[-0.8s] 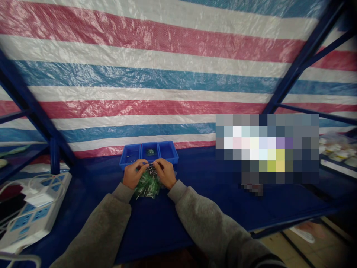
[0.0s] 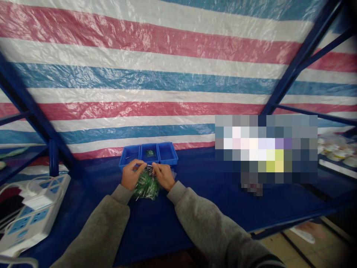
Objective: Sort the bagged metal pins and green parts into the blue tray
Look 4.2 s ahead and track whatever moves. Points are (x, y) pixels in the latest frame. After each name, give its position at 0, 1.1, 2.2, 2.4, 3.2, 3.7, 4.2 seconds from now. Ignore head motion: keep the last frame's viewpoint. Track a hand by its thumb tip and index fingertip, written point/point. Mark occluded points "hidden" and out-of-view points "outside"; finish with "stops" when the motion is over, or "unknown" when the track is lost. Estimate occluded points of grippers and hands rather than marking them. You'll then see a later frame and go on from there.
left hand: (146, 164)/(145, 165) (146, 165)/(146, 160) (144, 164)/(144, 168) (144, 165)/(142, 172) (144, 164)/(143, 172) (147, 166)/(147, 166) (144, 164)/(142, 174)
right hand: (154, 164)/(154, 175) (154, 164)/(151, 164) (150, 169)/(149, 169) (151, 167)/(150, 169) (151, 167)/(150, 168) (155, 163)/(154, 170) (151, 168)/(149, 169)

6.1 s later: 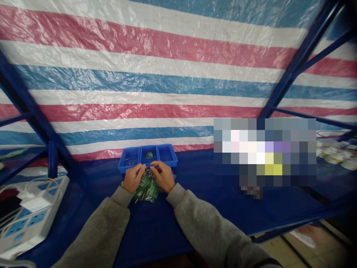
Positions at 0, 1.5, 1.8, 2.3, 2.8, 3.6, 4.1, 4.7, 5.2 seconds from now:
left hand: (146, 168)/(145, 176) (146, 167)/(143, 177) (143, 165)/(145, 168) (148, 170)/(148, 170) (143, 167)/(144, 170) (147, 169)/(148, 168) stops
right hand: (152, 168)/(150, 165) (149, 171)/(149, 172) (155, 165)/(154, 173) (153, 166)/(154, 175) (155, 165)/(151, 169) (155, 165)/(155, 174) (153, 166)/(151, 173) (157, 164)/(153, 167) (150, 170)/(149, 172)

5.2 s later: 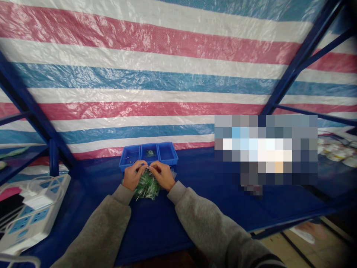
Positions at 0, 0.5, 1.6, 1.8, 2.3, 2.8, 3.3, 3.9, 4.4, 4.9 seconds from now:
bunch of small metal pins: (138, 169) (137, 169) (135, 167) (136, 167) (136, 167) (136, 168) hidden hidden hidden (130, 156)
left hand: (147, 166)/(147, 165) (147, 165)/(146, 169) (145, 164)/(144, 169) (147, 164)/(147, 165) (146, 164)/(145, 161) (147, 166)/(146, 163) (145, 164)/(144, 172) (136, 159)/(136, 151) (141, 163)/(143, 160) (143, 165)/(146, 163)
right hand: (150, 168)/(150, 170) (152, 166)/(151, 167) (153, 166)/(153, 173) (153, 166)/(152, 173) (158, 162)/(154, 166) (154, 165)/(152, 170) (151, 168)/(151, 174) (153, 166)/(153, 172) (148, 178)/(151, 174) (150, 176)/(152, 176)

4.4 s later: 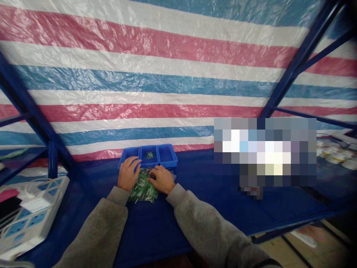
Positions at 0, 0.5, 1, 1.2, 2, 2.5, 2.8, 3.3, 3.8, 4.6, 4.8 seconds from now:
left hand: (140, 165)/(143, 161) (142, 167)/(145, 164) (143, 167)/(146, 166) (143, 167)/(146, 166) (149, 170)/(149, 164) (145, 168)/(145, 167) (148, 169)/(147, 165) (147, 168)/(146, 168) (147, 167)/(147, 164) (149, 170)/(149, 167) (149, 169)/(147, 163)
right hand: (148, 180)/(151, 176) (149, 177)/(151, 178) (149, 179)/(151, 179) (150, 178)/(151, 178) (155, 166)/(154, 166) (151, 168)/(151, 169) (154, 165)/(154, 165) (157, 165)/(154, 162) (154, 167)/(153, 167) (155, 166)/(155, 163) (158, 165)/(154, 163)

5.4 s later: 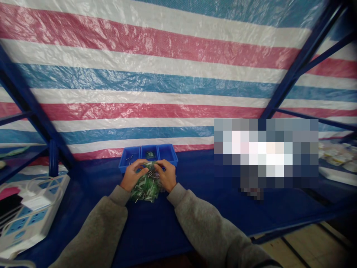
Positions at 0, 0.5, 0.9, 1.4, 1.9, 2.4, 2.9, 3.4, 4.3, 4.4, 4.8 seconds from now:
small clear bag of green parts: (148, 167) (149, 165) (149, 163) (148, 165) (148, 165) (149, 163) (148, 166) (149, 165) (148, 154) (150, 156) (150, 156)
left hand: (149, 168)/(149, 165) (145, 164)/(147, 162) (147, 165)/(145, 160) (148, 167)/(148, 164) (144, 163)/(145, 160) (147, 166)/(145, 158) (150, 168)/(150, 165) (145, 164)/(148, 162) (145, 154)/(140, 146) (145, 152)/(138, 142) (142, 161)/(143, 159)
right hand: (156, 165)/(154, 165) (156, 166)/(152, 164) (158, 165)/(155, 158) (156, 166)/(154, 162) (155, 167)/(151, 164) (158, 165)/(154, 158) (156, 166)/(153, 164) (156, 166)/(153, 165) (162, 159)/(159, 160) (162, 159)/(159, 161) (156, 170)/(157, 170)

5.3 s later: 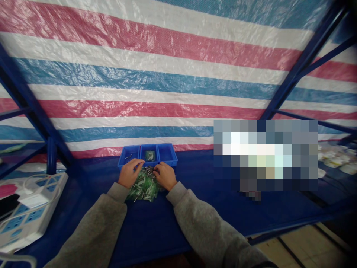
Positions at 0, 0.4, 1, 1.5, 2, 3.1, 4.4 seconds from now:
right hand: (154, 172)/(155, 171) (155, 172)/(155, 172) (155, 173)/(154, 172) (156, 168)/(154, 169) (152, 167)/(150, 167) (153, 166)/(151, 170) (154, 165)/(151, 165)

